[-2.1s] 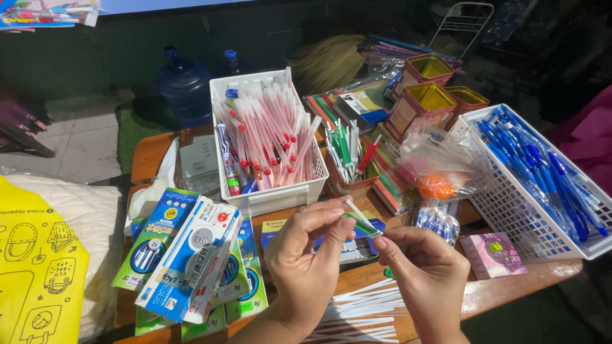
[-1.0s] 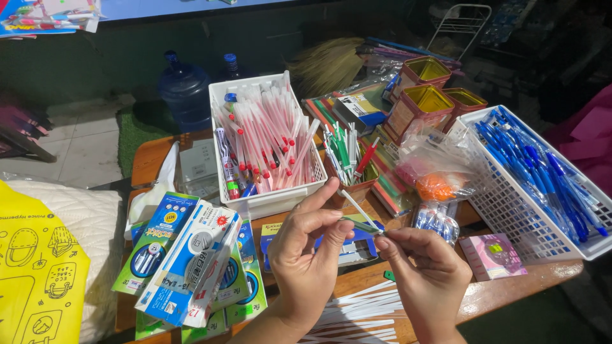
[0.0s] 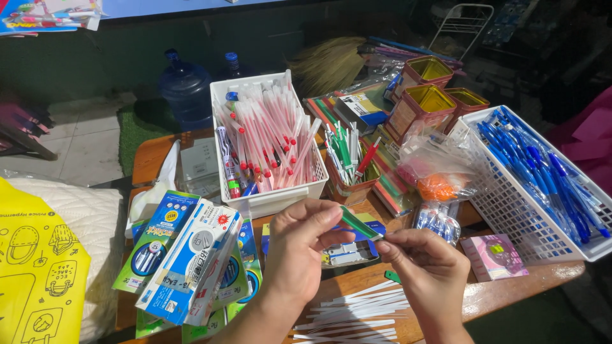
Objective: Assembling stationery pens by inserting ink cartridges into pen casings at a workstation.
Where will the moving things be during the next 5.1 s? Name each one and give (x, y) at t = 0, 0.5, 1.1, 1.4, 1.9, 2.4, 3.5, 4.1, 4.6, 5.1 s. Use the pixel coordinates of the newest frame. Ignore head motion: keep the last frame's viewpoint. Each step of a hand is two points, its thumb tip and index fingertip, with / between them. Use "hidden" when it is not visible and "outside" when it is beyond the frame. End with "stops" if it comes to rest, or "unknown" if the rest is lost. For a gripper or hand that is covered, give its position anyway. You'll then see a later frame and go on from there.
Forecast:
green paper fastener with white prong: (360, 225) (361, 230) (361, 221) (356, 213) (358, 218) (354, 213) (359, 148) hidden hidden hidden
blue and yellow paper fastener box: (330, 245) (330, 245) (330, 245) (330, 245) (330, 245) (330, 245) (330, 245) (330, 245) (316, 235) (317, 224)
left hand: (329, 210)/(338, 210) (331, 215)/(333, 215) (342, 211)/(340, 210) (340, 203)/(339, 202) (338, 204)/(335, 204) (334, 202)/(331, 200) (355, 133)/(356, 125) (364, 162)/(362, 150) (306, 263)/(312, 242) (326, 229)/(328, 225)
right hand: (385, 246)/(390, 238) (384, 246)/(387, 238) (373, 241)/(383, 235) (373, 235)/(378, 231) (379, 237)/(382, 241) (377, 237)/(377, 239) (397, 245)/(395, 240) (350, 263)/(349, 258) (351, 312)/(355, 307) (358, 318)/(356, 311)

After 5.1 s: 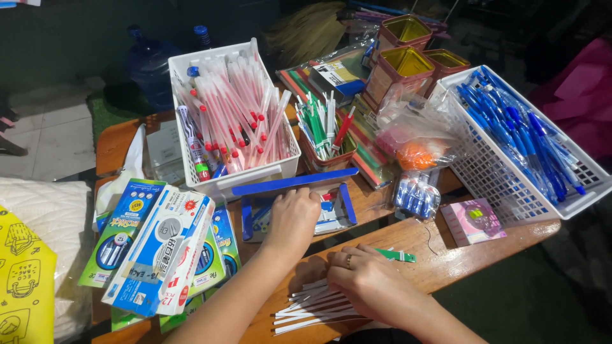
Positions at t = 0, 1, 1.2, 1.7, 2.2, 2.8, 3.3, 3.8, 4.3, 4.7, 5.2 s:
red paper fastener bar: (328, 197) (338, 198) (333, 184) (320, 172) (339, 184) (354, 204) (353, 204) (356, 203) (357, 207) stops
white plastic prong strip: hidden (331, 259) (356, 228) (354, 212) (358, 211) (362, 219) (360, 219) (361, 219) (362, 214) stops
left hand: (308, 208)/(310, 204) (322, 210)/(320, 202) (340, 205)/(330, 195) (330, 181)/(324, 180) (345, 195)/(337, 189) (353, 199)/(346, 186) (340, 194)/(349, 186) (343, 192)/(348, 185) (339, 194)/(347, 201) (332, 190)/(345, 197) (329, 195)/(338, 198)
right hand: (341, 294)/(339, 286) (362, 264)/(346, 254) (366, 242)/(364, 237) (365, 235)/(363, 231) (366, 228)/(370, 208) (364, 226)/(367, 221) (362, 227)/(366, 220) (365, 227)/(370, 214) (370, 224)/(374, 215) (372, 220)/(373, 218) (376, 223)/(377, 220)

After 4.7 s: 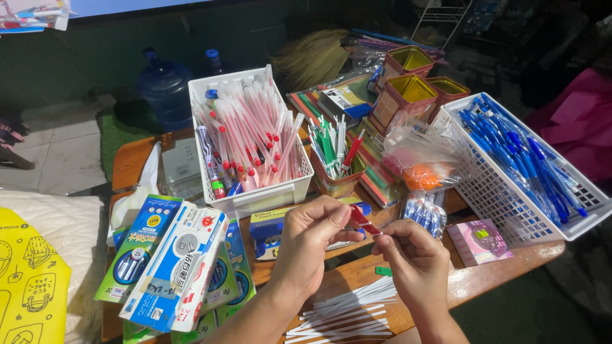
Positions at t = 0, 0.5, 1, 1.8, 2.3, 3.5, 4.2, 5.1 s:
red paper fastener bar: (364, 222) (363, 226) (366, 226) (364, 223) (366, 225) (347, 208) stops
white plastic prong strip: (369, 227) (367, 230) (368, 230) (366, 225) (367, 227) (351, 214) (347, 212) (355, 225)
left hand: (343, 207)/(355, 214) (339, 211)/(349, 214) (342, 212)/(348, 218) (346, 209)/(348, 209) (344, 211)/(348, 211) (328, 188)/(331, 191) (333, 191)/(334, 194) (346, 202)/(341, 195)
right hand: (380, 236)/(381, 234) (384, 240)/(385, 237) (382, 239)/(385, 238) (381, 240)/(382, 239) (379, 240)/(381, 237) (369, 239)/(367, 227) (367, 239)/(363, 234) (364, 238)/(361, 237)

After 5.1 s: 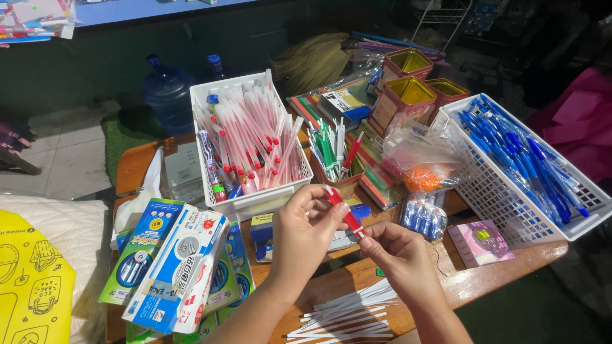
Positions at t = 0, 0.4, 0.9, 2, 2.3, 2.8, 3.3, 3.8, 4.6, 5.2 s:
red paper fastener bar: (345, 213) (320, 177) (335, 151) (328, 154) stops
white plastic prong strip: (355, 227) (345, 203) hidden hidden hidden hidden hidden hidden hidden hidden
green paper fastener bar with white slider: (380, 272) (380, 272) (380, 272) (380, 272) (380, 272) (393, 272) (395, 274) (393, 289) (382, 297) (387, 301)
left hand: (345, 205)/(339, 197) (318, 169)/(310, 164) (329, 132)/(328, 109) (317, 246)/(319, 235) (314, 240)/(319, 234) (332, 244)/(333, 240) (383, 273)/(386, 253) (392, 278)/(393, 262) (376, 266)/(375, 257) (381, 268)/(383, 246)
right hand: (364, 240)/(361, 239) (372, 237)/(368, 216) (398, 240)/(389, 227) (347, 312)/(346, 304) (355, 313)/(350, 306) (410, 276)/(406, 256) (412, 279)/(416, 260) (408, 296)/(412, 281) (407, 318)/(391, 314) (418, 320)/(388, 315)

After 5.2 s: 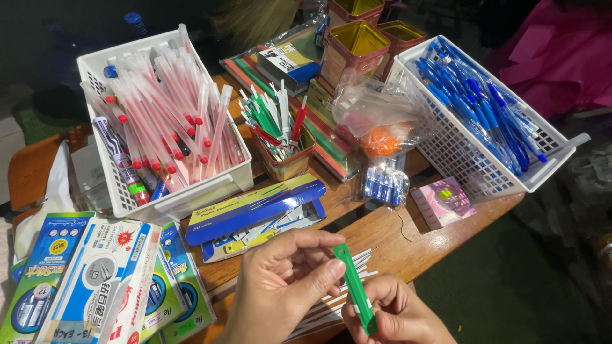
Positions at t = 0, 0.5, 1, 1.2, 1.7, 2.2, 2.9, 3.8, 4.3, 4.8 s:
green paper fastener bar with white slider: (355, 289) (351, 277) (353, 281) (354, 293) (350, 295) (347, 297) (343, 296) (343, 286) (346, 286) (345, 277)
left hand: (339, 270)/(340, 242) (338, 273)/(336, 239) (343, 283)/(342, 247) (343, 292)/(343, 267) outside/(371, 325) (341, 300)/(341, 272) (334, 295)/(326, 259) (331, 276)/(316, 243) (336, 274)/(325, 244) (332, 268)/(312, 249)
right hand: (384, 319)/(354, 312) (372, 313)/(361, 298) (363, 316)/(374, 294) (367, 318)/(380, 305) (371, 326)/(367, 311) (361, 323)/(360, 307) (368, 327)/(367, 318) (369, 316)/(371, 301) (365, 320)/(366, 306) (380, 307)/(375, 294)

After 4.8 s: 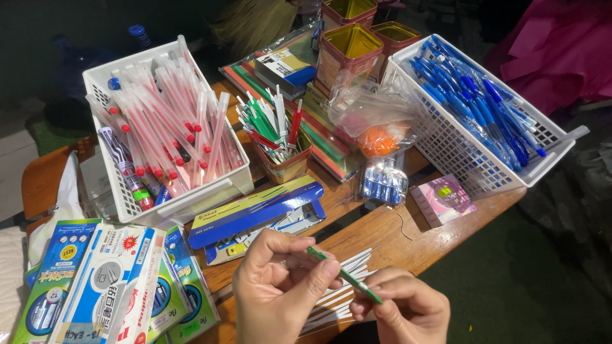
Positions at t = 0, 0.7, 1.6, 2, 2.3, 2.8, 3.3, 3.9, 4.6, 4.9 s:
green paper fastener bar with white slider: (344, 274) (345, 289) (357, 306) (362, 308) (364, 309) (362, 305) (364, 308) (362, 303) (368, 306) (350, 301)
left hand: (329, 265)/(310, 247) (331, 278)/(319, 259) (354, 303)/(349, 247) (360, 316)/(353, 253) (363, 317)/(357, 259) (360, 312)/(356, 256) (358, 300)/(353, 251) (364, 308)/(353, 254) (371, 324)/(355, 284) (355, 304)/(338, 272)
right hand: (380, 303)/(375, 290) (369, 320)/(368, 304) (378, 343)/(364, 264) (359, 329)/(359, 271) (354, 317)/(362, 272) (344, 316)/(362, 271) (333, 316)/(368, 271) (340, 343)/(366, 262) (370, 321)/(382, 271) outside/(353, 316)

